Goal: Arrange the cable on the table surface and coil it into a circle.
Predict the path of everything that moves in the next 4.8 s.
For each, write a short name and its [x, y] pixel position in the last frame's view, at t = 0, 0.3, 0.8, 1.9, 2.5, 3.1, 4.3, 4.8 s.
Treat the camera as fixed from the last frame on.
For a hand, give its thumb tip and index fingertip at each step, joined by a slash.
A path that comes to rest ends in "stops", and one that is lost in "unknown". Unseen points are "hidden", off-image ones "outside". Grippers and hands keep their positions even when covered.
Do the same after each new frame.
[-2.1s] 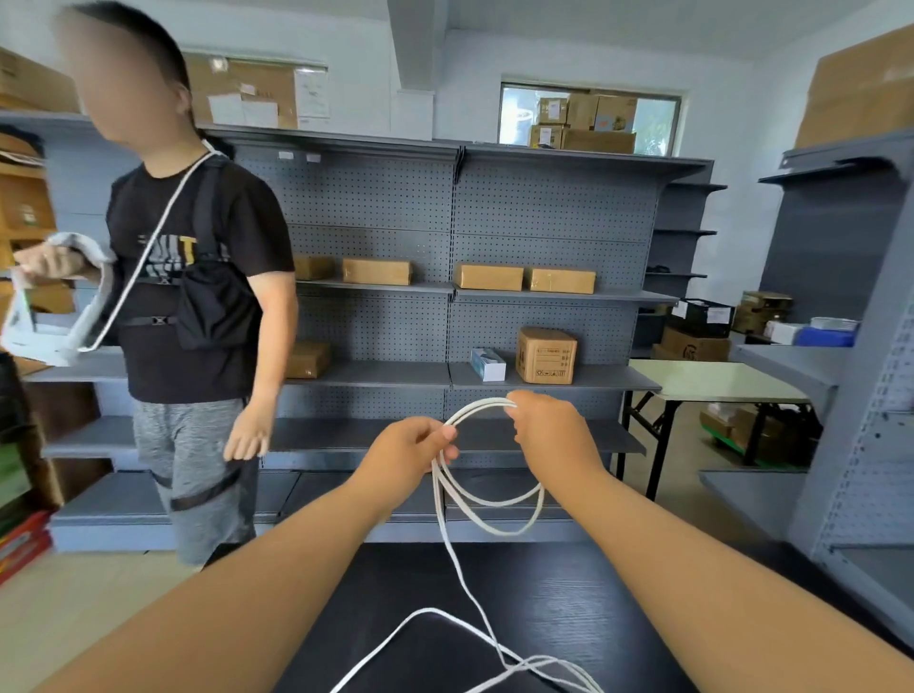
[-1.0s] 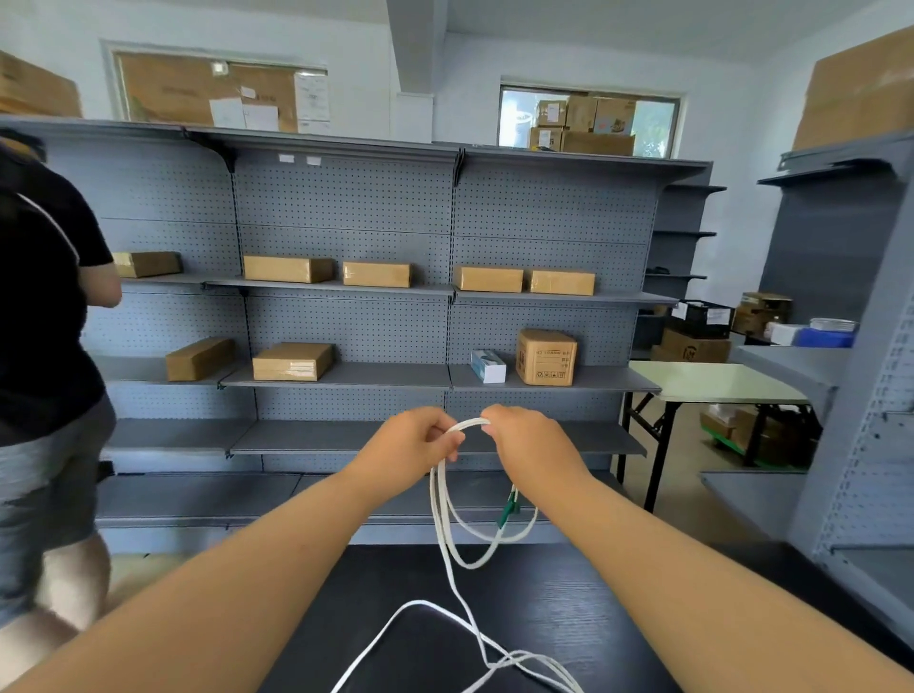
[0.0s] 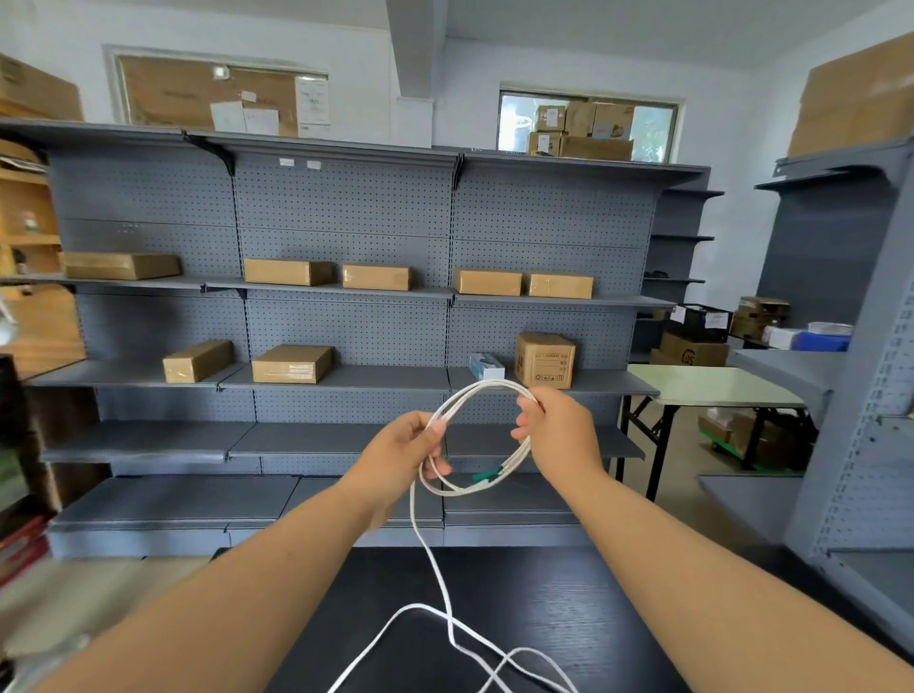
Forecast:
left hand: [442, 420]/[443, 441] [427, 399]/[438, 416] [424, 388]/[436, 397] [442, 411]/[450, 413] [431, 397]/[442, 411] [439, 382]/[444, 400] [435, 391]/[439, 407] [448, 399]/[449, 413]
right hand: [528, 394]/[514, 406] [522, 402]/[508, 413] [508, 413]/[497, 417] [525, 408]/[508, 386] [522, 414]/[507, 396] [512, 409]/[504, 398] [503, 392]/[496, 392] [483, 405]/[486, 414]

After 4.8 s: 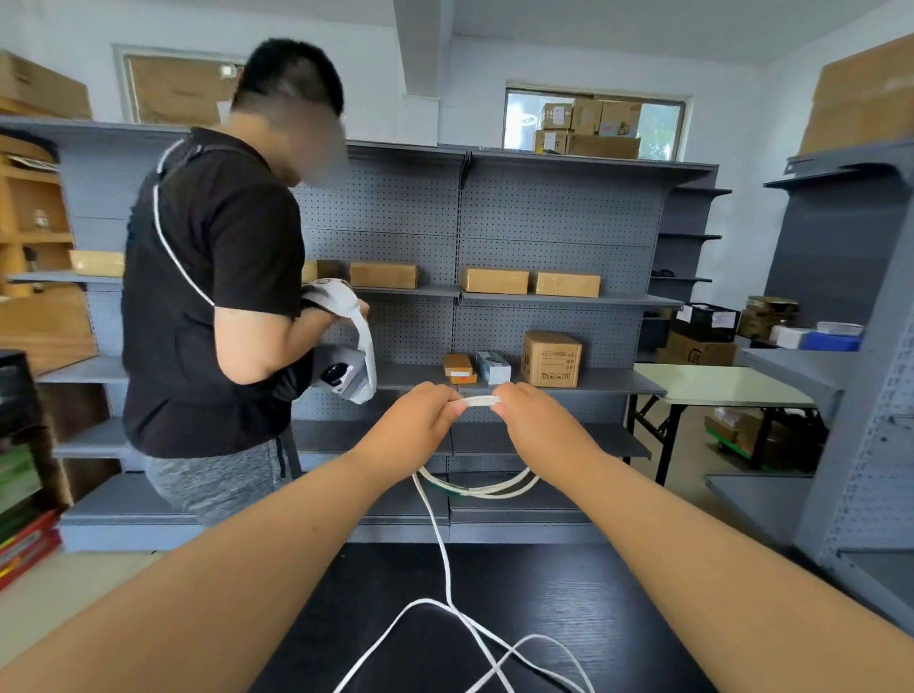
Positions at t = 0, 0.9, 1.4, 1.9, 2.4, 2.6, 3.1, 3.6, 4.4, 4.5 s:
white cable: [454, 489] [475, 470] [454, 465] [443, 481] [446, 497] [445, 504] [458, 496] [464, 506] stops
left hand: [461, 395]/[462, 410] [472, 443]/[473, 447] [422, 397]/[440, 410] [439, 373]/[442, 398] [450, 391]/[453, 409] [461, 391]/[458, 410] [469, 436]/[465, 444] [479, 436]/[485, 430] [470, 407]/[484, 393] [467, 407]/[481, 394]
right hand: [495, 401]/[498, 411] [542, 395]/[528, 393] [526, 410]/[511, 422] [496, 372]/[489, 356] [501, 378]/[477, 386] [490, 387]/[473, 373] [517, 392]/[503, 396] [539, 401]/[516, 408] [535, 390]/[514, 399] [533, 388]/[510, 397]

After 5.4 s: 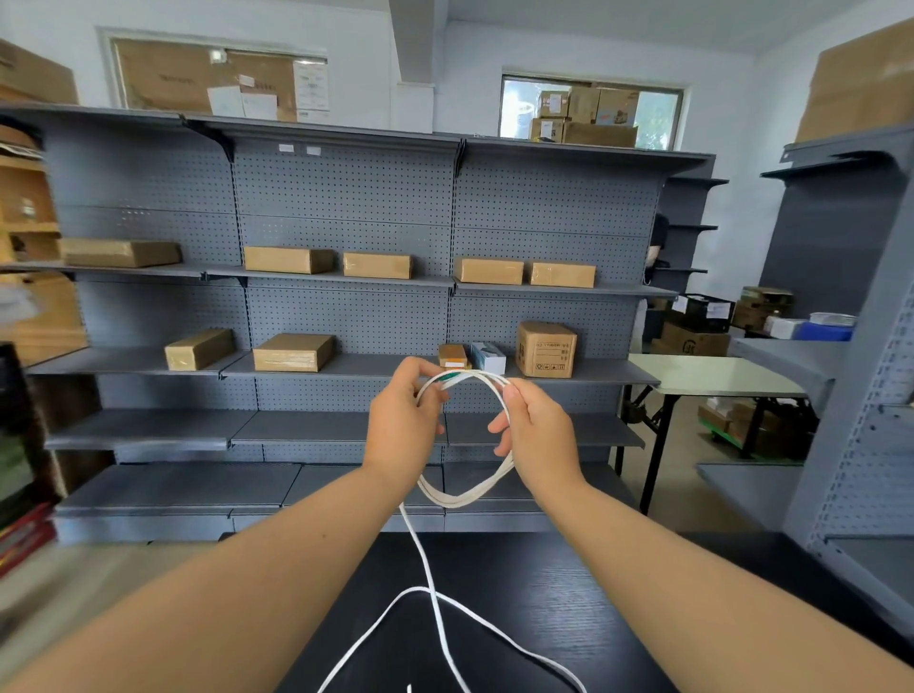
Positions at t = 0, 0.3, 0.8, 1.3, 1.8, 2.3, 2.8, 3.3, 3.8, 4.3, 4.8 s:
white cable: [440, 499] [445, 498] [440, 498] [439, 497] [446, 505] [444, 503] [467, 486] [462, 468] [465, 489] [471, 491] [472, 477]
left hand: [429, 384]/[443, 378] [446, 381]/[455, 365] [459, 381]/[471, 388] [462, 392]/[462, 413] [470, 398]/[476, 409] [474, 391]/[470, 418] [480, 411]/[474, 422] [468, 375]/[464, 397] [480, 390]/[471, 415] [474, 451]/[476, 449] [450, 395]/[455, 408]
right hand: [515, 384]/[489, 384] [514, 385]/[498, 386] [504, 386]/[495, 371] [485, 398]/[479, 364] [493, 400]/[480, 379] [497, 400]/[478, 363] [528, 381]/[506, 358] [536, 389]/[521, 375] [499, 404]/[495, 377] [523, 399]/[512, 400] [535, 390]/[524, 402]

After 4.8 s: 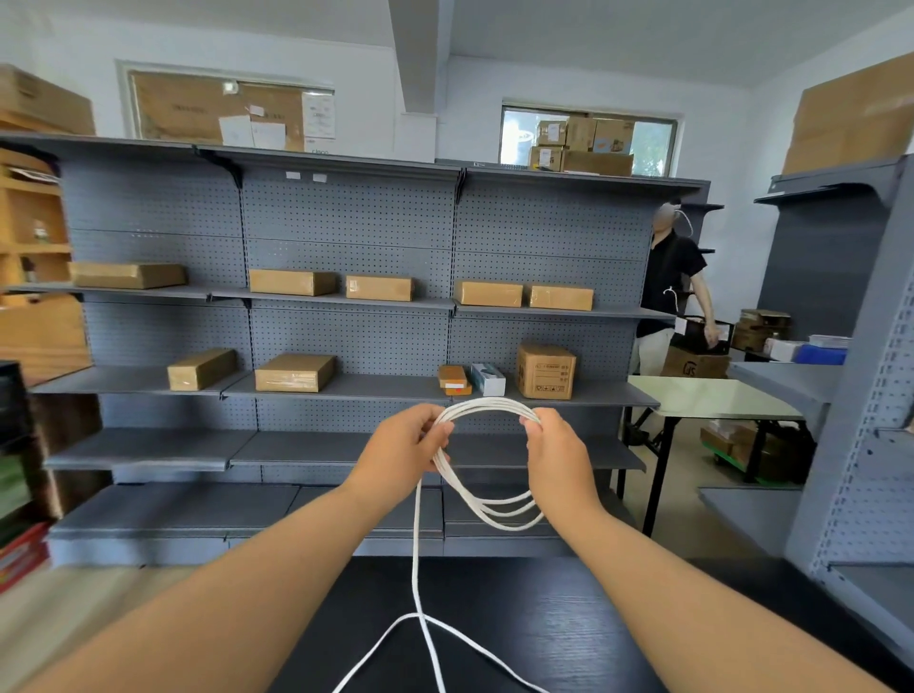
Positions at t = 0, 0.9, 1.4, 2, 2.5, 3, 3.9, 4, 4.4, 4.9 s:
white cable: [468, 500] [448, 540] [443, 515] [432, 509] [433, 519] [442, 510] [438, 498] [435, 497] [431, 513] [438, 520]
left hand: [447, 419]/[452, 432] [457, 434]/[456, 436] [454, 450]/[442, 468] [436, 421]/[439, 437] [453, 424]/[447, 436] [440, 462]/[447, 466] [432, 422]/[441, 434] [429, 419]/[435, 434] [431, 422]/[429, 437] [437, 436]/[442, 451]
right hand: [530, 414]/[519, 426] [482, 435]/[489, 438] [505, 419]/[507, 432] [506, 414]/[500, 427] [479, 420]/[474, 413] [506, 409]/[494, 405] [532, 418]/[518, 414] [530, 417]/[515, 421] [493, 426]/[486, 418] [495, 429]/[494, 434]

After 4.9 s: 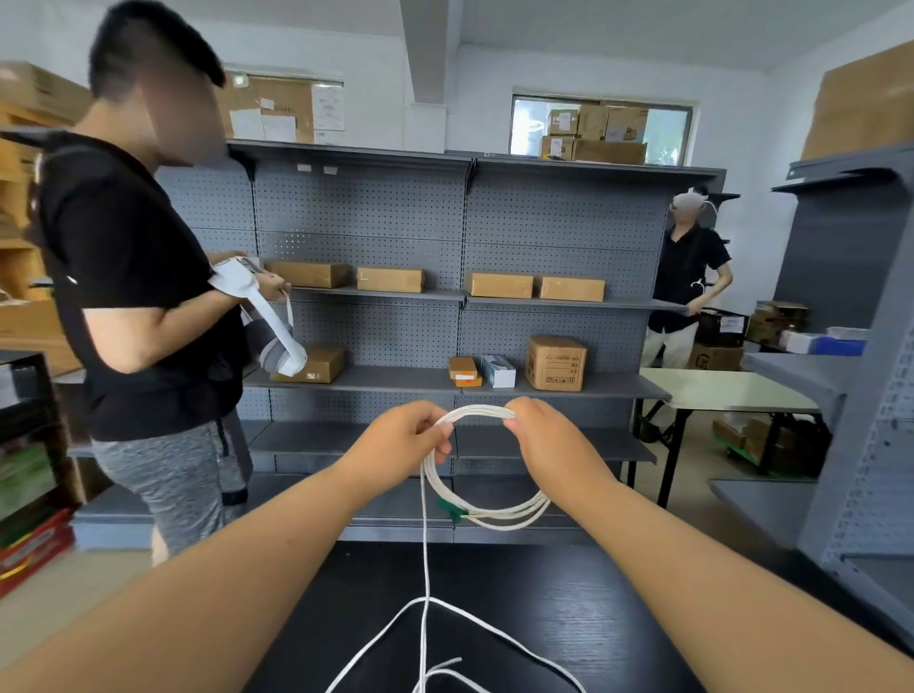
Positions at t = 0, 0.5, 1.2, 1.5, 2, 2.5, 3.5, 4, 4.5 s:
white cable: [451, 503] [460, 494] [462, 489] [463, 484] [443, 498] [445, 496] [439, 501] [440, 496] [451, 477]
left hand: [450, 421]/[455, 436] [453, 409]/[448, 434] [455, 396]/[468, 417] [467, 424]/[471, 424] [461, 413]/[459, 425] [457, 410]/[466, 408] [462, 407]/[466, 430] [454, 402]/[473, 411] [449, 389]/[466, 403]
right hand: [507, 414]/[506, 420] [521, 413]/[517, 422] [515, 391]/[509, 406] [531, 387]/[516, 396] [495, 400]/[489, 385] [510, 394]/[505, 407] [496, 405]/[492, 404] [504, 395]/[497, 393] [520, 394]/[513, 392]

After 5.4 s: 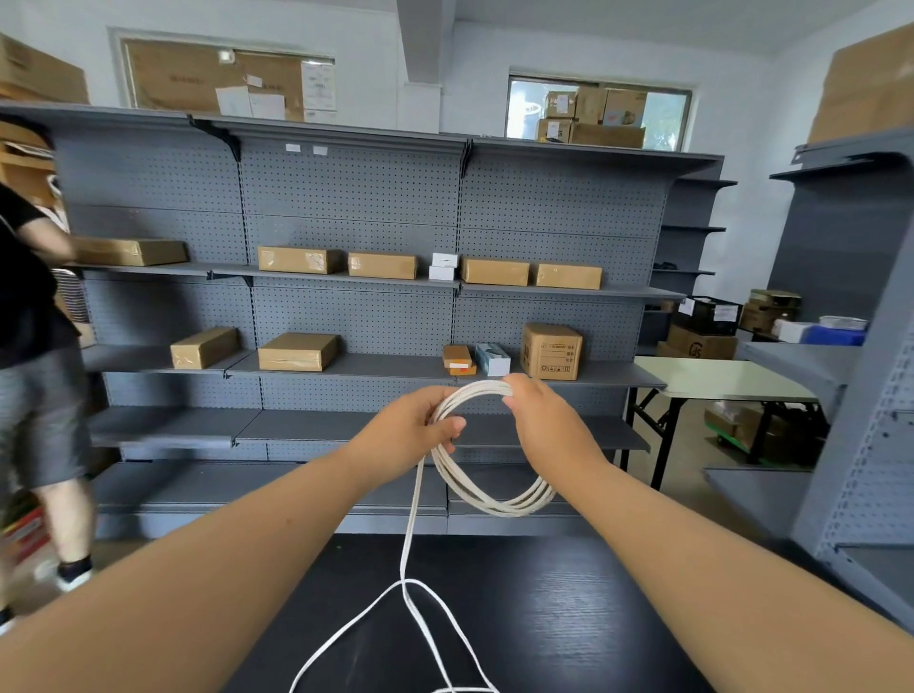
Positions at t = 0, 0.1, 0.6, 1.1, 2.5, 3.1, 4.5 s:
white cable: [463, 489] [463, 486] [442, 497] [434, 504] [440, 487] [434, 487] [447, 488]
left hand: [463, 416]/[475, 401] [461, 408]/[471, 393] [456, 384]/[446, 400] [449, 414]/[447, 421] [456, 398]/[454, 405] [457, 397]/[448, 399] [450, 383]/[456, 396]
right hand: [509, 395]/[500, 390] [515, 387]/[508, 385] [485, 394]/[484, 374] [490, 399]/[488, 411] [528, 383]/[524, 395] [484, 401]/[480, 383] [489, 399]/[487, 384]

